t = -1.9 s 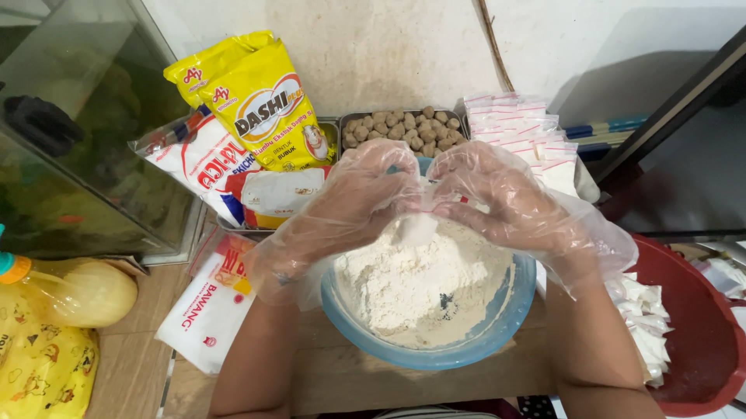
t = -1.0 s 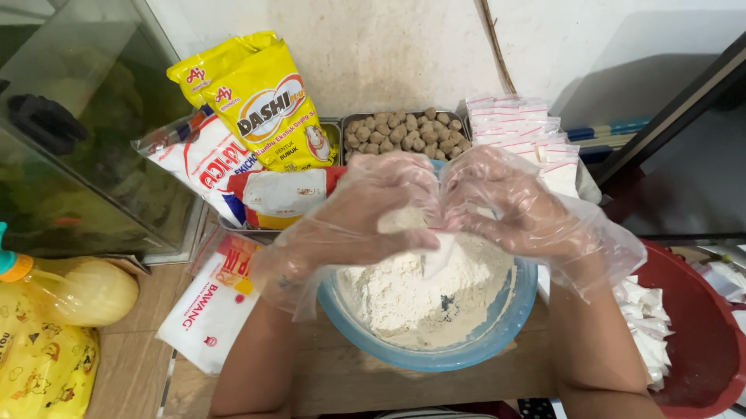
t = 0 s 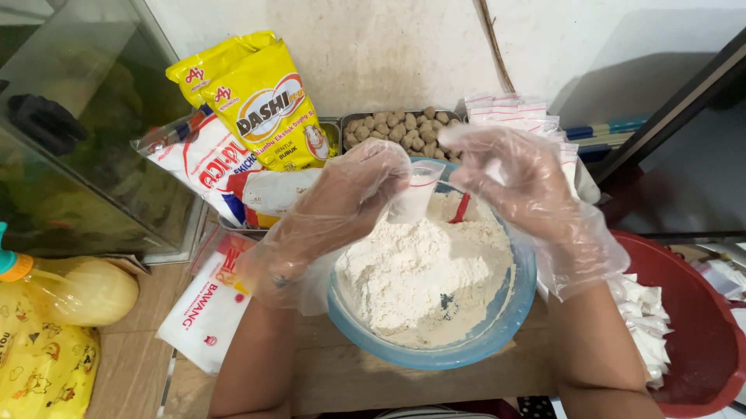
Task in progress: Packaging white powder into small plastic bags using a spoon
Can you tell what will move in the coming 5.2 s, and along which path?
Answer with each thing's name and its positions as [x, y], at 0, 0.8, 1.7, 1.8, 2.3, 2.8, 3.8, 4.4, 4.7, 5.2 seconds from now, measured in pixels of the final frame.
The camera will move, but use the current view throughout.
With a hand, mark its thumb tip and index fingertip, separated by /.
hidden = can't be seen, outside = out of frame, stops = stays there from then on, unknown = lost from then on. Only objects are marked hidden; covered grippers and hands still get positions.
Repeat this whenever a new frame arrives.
small zip bag with red seal: [414, 192] [419, 198] [420, 199] [420, 199] [423, 201] [419, 201] [422, 199] [426, 182] [422, 200] [411, 201]
left hand: [403, 177]/[410, 186] [398, 171]/[412, 181] [410, 170]/[409, 192] [413, 170]/[411, 190] [423, 177]/[414, 187] [412, 173]/[415, 187] [414, 173]/[404, 191] [401, 159]/[406, 175] [408, 173]/[417, 188] [403, 161]/[404, 183]
right hand: [450, 175]/[446, 158] [446, 179]/[445, 170] [436, 182]/[436, 174] [438, 181]/[440, 174] [436, 179]/[444, 171] [440, 177]/[447, 176] [438, 174]/[434, 173] [442, 163]/[439, 165] [430, 178]/[434, 182] [428, 184]/[443, 194]

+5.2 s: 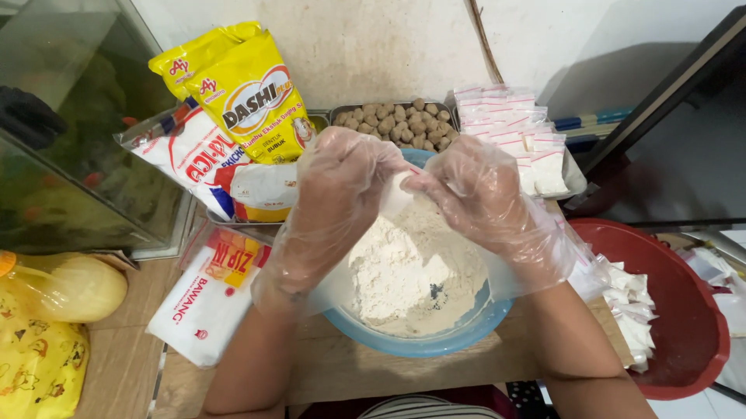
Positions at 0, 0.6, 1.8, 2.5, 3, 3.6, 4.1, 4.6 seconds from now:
small zip bag with red seal: [397, 192] [405, 188] [409, 185] [400, 190] [408, 190] [685, 246] hidden hidden
left hand: [389, 152]/[390, 175] [400, 159]/[404, 173] [395, 164]/[400, 179] [393, 170]/[398, 183] [391, 165]/[389, 171] [334, 137]/[340, 160] [354, 148]/[354, 167] [359, 154]/[362, 169]
right hand: [414, 176]/[430, 185] [416, 174]/[424, 184] [416, 180]/[421, 195] [412, 186]/[410, 189] [405, 203]/[432, 216] [651, 186]/[647, 189] [548, 253]/[559, 253] [560, 233]/[558, 239]

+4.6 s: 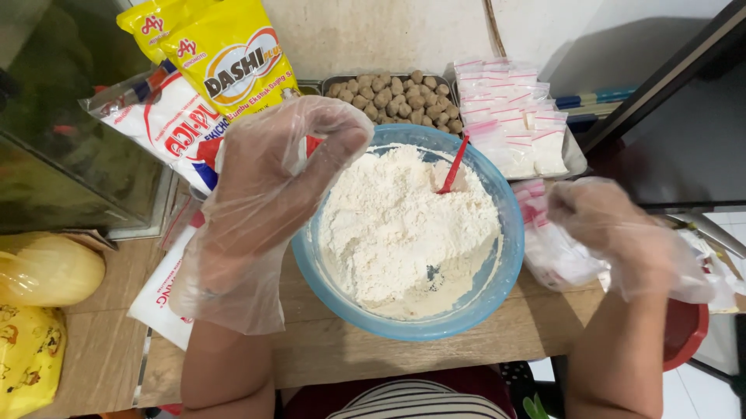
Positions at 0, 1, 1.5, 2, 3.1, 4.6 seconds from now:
small zip bag with red seal: hidden hidden [537, 226] [530, 195] [464, 156] [425, 146]
left hand: [361, 127]/[362, 145] [385, 156]/[379, 160] [388, 167]/[380, 170] [445, 224]/[438, 119] [392, 126]/[376, 81] [402, 147]/[397, 164]
right hand: [559, 215]/[556, 221] [567, 238]/[564, 240] [521, 233]/[520, 227] [554, 203]/[580, 164] [453, 156]/[464, 159] [456, 130]/[453, 139]

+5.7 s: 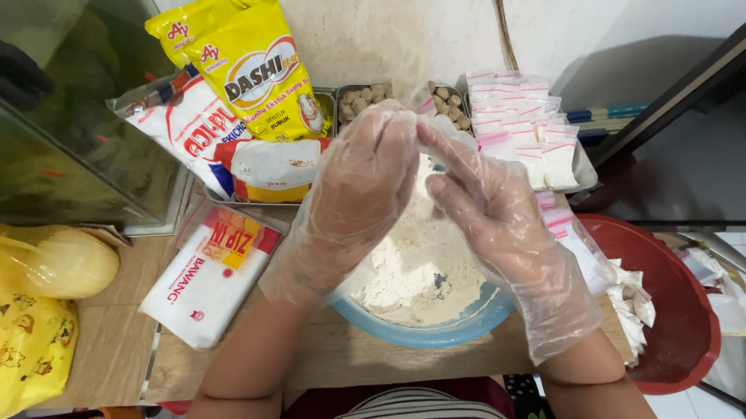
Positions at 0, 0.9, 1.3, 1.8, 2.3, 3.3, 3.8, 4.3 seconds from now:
small zip bag with red seal: [422, 111] [435, 113] [439, 113] [428, 112] [426, 139] [408, 158] [376, 127] [379, 130]
left hand: [415, 134]/[412, 119] [447, 155]/[432, 183] [431, 152]/[417, 171] [419, 148]/[410, 168] [437, 189]/[434, 110] [423, 165]/[413, 150] [407, 125]/[391, 126] [407, 128]/[394, 131]
right hand: [428, 183]/[422, 123] [427, 162]/[428, 102] [429, 173]/[440, 96] [434, 142]/[418, 111] [438, 178]/[419, 170] [418, 173]/[404, 157] [446, 168]/[449, 146] [448, 184]/[453, 188]

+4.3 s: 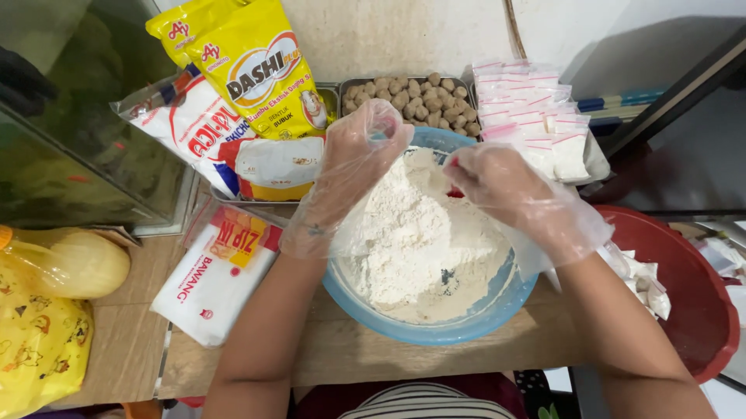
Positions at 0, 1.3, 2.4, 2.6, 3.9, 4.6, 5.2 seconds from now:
small zip bag with red seal: [381, 126] [402, 147] [388, 137] [384, 133] [406, 157] [391, 140] [397, 147]
red plastic spoon: [456, 186] [514, 167] [548, 188] [531, 199] [459, 144] [553, 200] [515, 202]
left hand: [410, 123]/[396, 126] [419, 155]/[407, 154] [408, 143]/[396, 149] [408, 142]/[397, 148] [431, 172]/[413, 162] [419, 152]/[404, 156] [425, 158]/[405, 157]
right hand: [453, 179]/[458, 182] [554, 153]/[549, 159] [574, 172]/[562, 179] [546, 186]/[539, 193] [476, 123]/[472, 132] [586, 173]/[569, 193] [526, 192]/[520, 196]

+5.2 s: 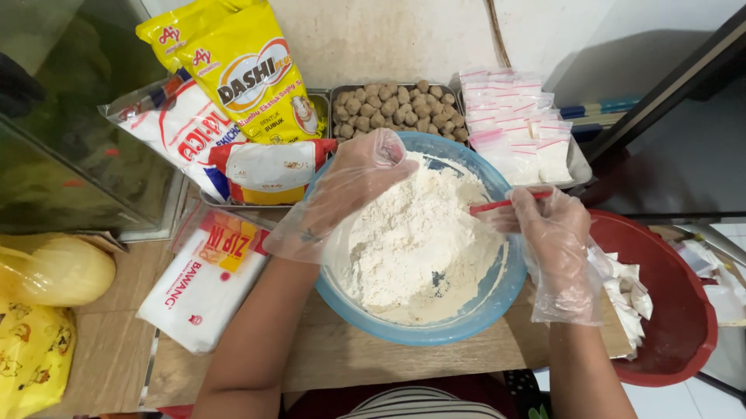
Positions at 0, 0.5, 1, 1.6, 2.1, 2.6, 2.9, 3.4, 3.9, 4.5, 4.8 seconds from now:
small zip bag with red seal: [388, 151] [391, 154] [392, 155] [396, 165] [394, 167] [384, 147] [379, 144] [385, 150] [387, 154] [389, 161] [392, 163]
red plastic spoon: [504, 204] [508, 184] [504, 181] [469, 147] [435, 159] [531, 163] [507, 185] [489, 191] [508, 170] [447, 145] [414, 161]
left hand: [416, 162]/[396, 161] [415, 166]/[397, 165] [412, 171]/[400, 168] [410, 181]/[403, 162] [419, 183]/[405, 168] [415, 162]/[401, 163] [408, 159]/[394, 158] [409, 165]/[398, 161] [405, 172]/[398, 166] [404, 178]/[400, 162] [410, 184]/[403, 166]
right hand: [514, 195]/[508, 200] [529, 171]/[522, 177] [525, 155]/[521, 162] [490, 126]/[492, 134] [441, 148]/[438, 157] [570, 146]/[551, 152] [521, 181]/[520, 187] [494, 176]/[491, 184] [534, 150]/[529, 159] [465, 122]/[459, 133] [424, 150]/[417, 162]

